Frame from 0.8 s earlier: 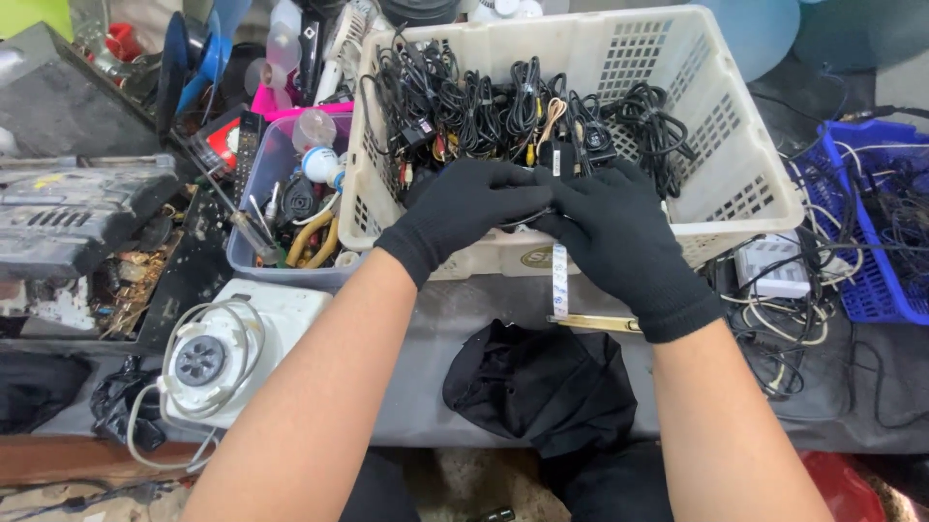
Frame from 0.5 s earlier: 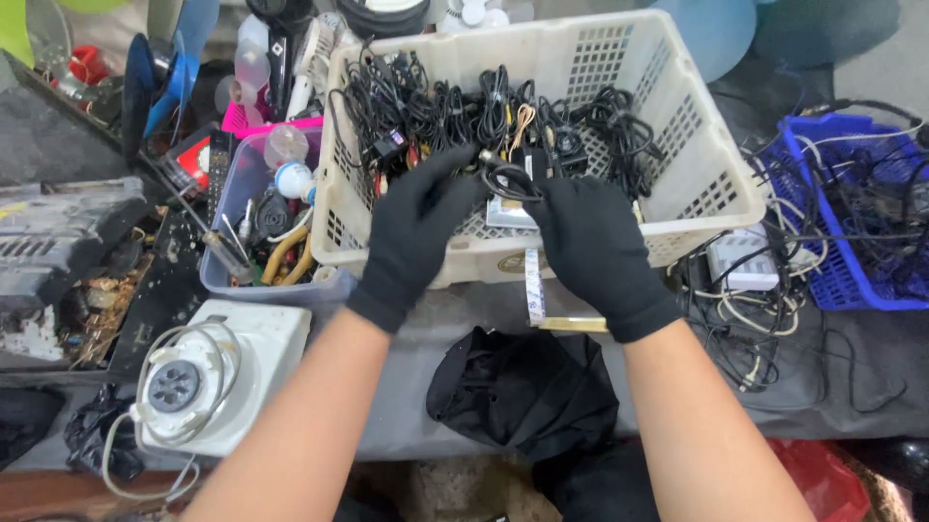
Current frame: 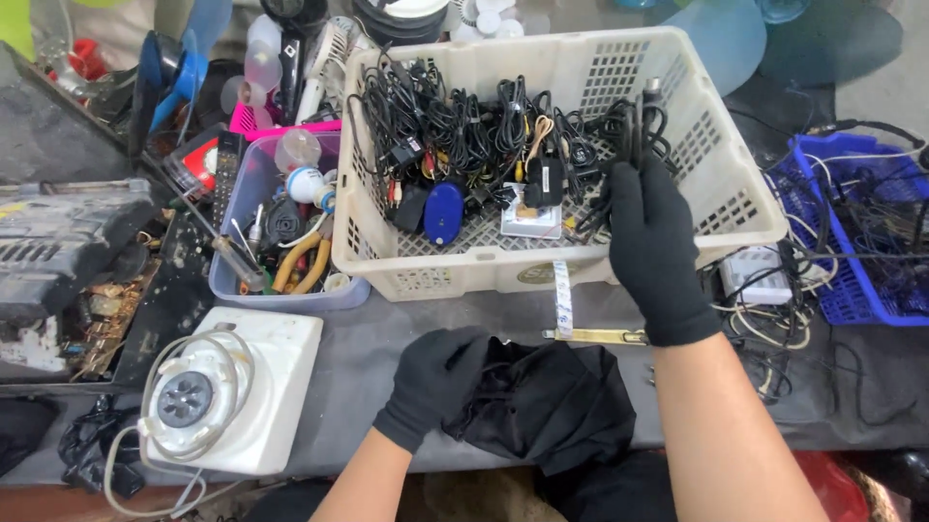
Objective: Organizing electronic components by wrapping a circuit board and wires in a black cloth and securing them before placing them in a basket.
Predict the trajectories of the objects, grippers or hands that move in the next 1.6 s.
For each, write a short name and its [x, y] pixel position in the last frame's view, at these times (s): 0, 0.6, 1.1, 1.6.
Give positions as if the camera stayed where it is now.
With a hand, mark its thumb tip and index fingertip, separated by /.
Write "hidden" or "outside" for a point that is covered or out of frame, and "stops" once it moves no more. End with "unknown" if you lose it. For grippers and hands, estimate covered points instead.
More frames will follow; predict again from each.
small coiled black cable: [640, 125] [583, 57] hidden hidden
left hand: [480, 346]/[484, 334] [473, 330]/[479, 319] stops
right hand: [624, 170]/[613, 177] [583, 93]/[570, 104] [557, 129]/[564, 131] [547, 122]/[545, 108]

